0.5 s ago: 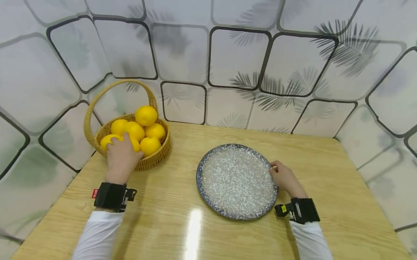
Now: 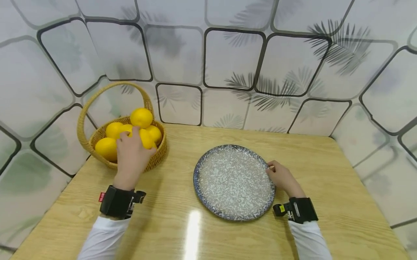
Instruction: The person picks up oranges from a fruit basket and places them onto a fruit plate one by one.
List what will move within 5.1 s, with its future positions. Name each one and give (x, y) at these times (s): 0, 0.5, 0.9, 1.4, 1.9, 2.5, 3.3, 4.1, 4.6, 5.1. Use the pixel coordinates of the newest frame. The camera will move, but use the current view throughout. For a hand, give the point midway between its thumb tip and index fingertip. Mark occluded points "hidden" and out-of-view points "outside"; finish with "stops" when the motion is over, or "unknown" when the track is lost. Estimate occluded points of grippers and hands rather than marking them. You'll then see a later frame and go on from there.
orange: (141, 141) (189, 139) (217, 144) (225, 149) stops
left hand: (148, 139) (194, 138) (222, 144) (230, 148) (232, 149) (231, 150) (229, 145) (184, 121) (153, 111) (151, 115)

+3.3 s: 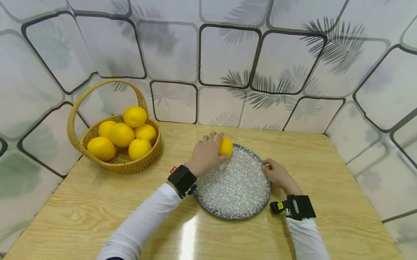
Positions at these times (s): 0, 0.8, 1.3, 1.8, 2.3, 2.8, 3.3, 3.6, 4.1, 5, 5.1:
orange: (135, 116) (135, 116) (136, 116) (137, 115) (136, 119) (137, 120) (138, 122) (139, 124) (151, 124) (196, 134) (202, 134)
left hand: (225, 144) (179, 120) (147, 109) (145, 114) (144, 116) (145, 119) (144, 121) (145, 122) (157, 123) (202, 134) (207, 134)

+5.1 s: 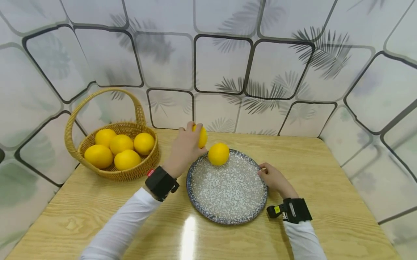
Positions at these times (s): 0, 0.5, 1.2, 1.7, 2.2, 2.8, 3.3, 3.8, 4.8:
orange: (197, 136) (219, 142) (237, 151) (239, 156) stops
left hand: (203, 137) (226, 142) (242, 150) (245, 157) (246, 158) (245, 157) (245, 158) (241, 157) (210, 153)

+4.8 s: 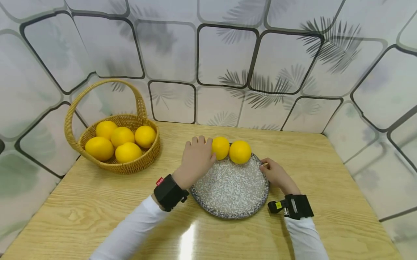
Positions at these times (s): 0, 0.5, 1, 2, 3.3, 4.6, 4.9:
orange: (128, 152) (128, 152) (128, 152) (129, 151) (129, 142) (153, 139) (164, 140)
left hand: (212, 148) (167, 139) (126, 143) (135, 147) (137, 140) (160, 137) (170, 138)

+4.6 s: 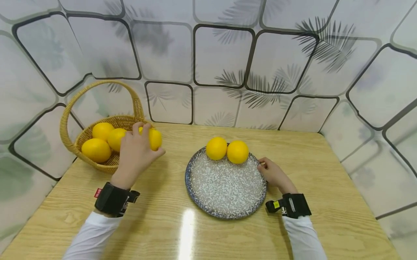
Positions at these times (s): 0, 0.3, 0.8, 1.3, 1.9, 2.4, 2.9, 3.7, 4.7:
orange: (150, 139) (161, 141) (187, 152) (198, 159) stops
left hand: (157, 138) (167, 139) (193, 151) (205, 157) (207, 158) (207, 158) (207, 158) (206, 158) (200, 152)

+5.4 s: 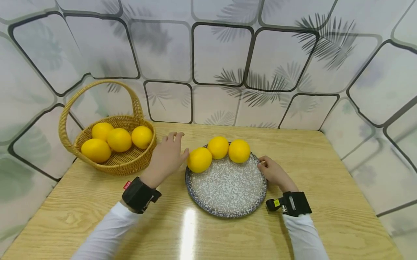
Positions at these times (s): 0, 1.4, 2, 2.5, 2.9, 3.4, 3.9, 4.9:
left hand: (185, 142) (145, 128) (148, 132) (148, 132) (148, 133) (149, 133) (147, 132) (150, 131)

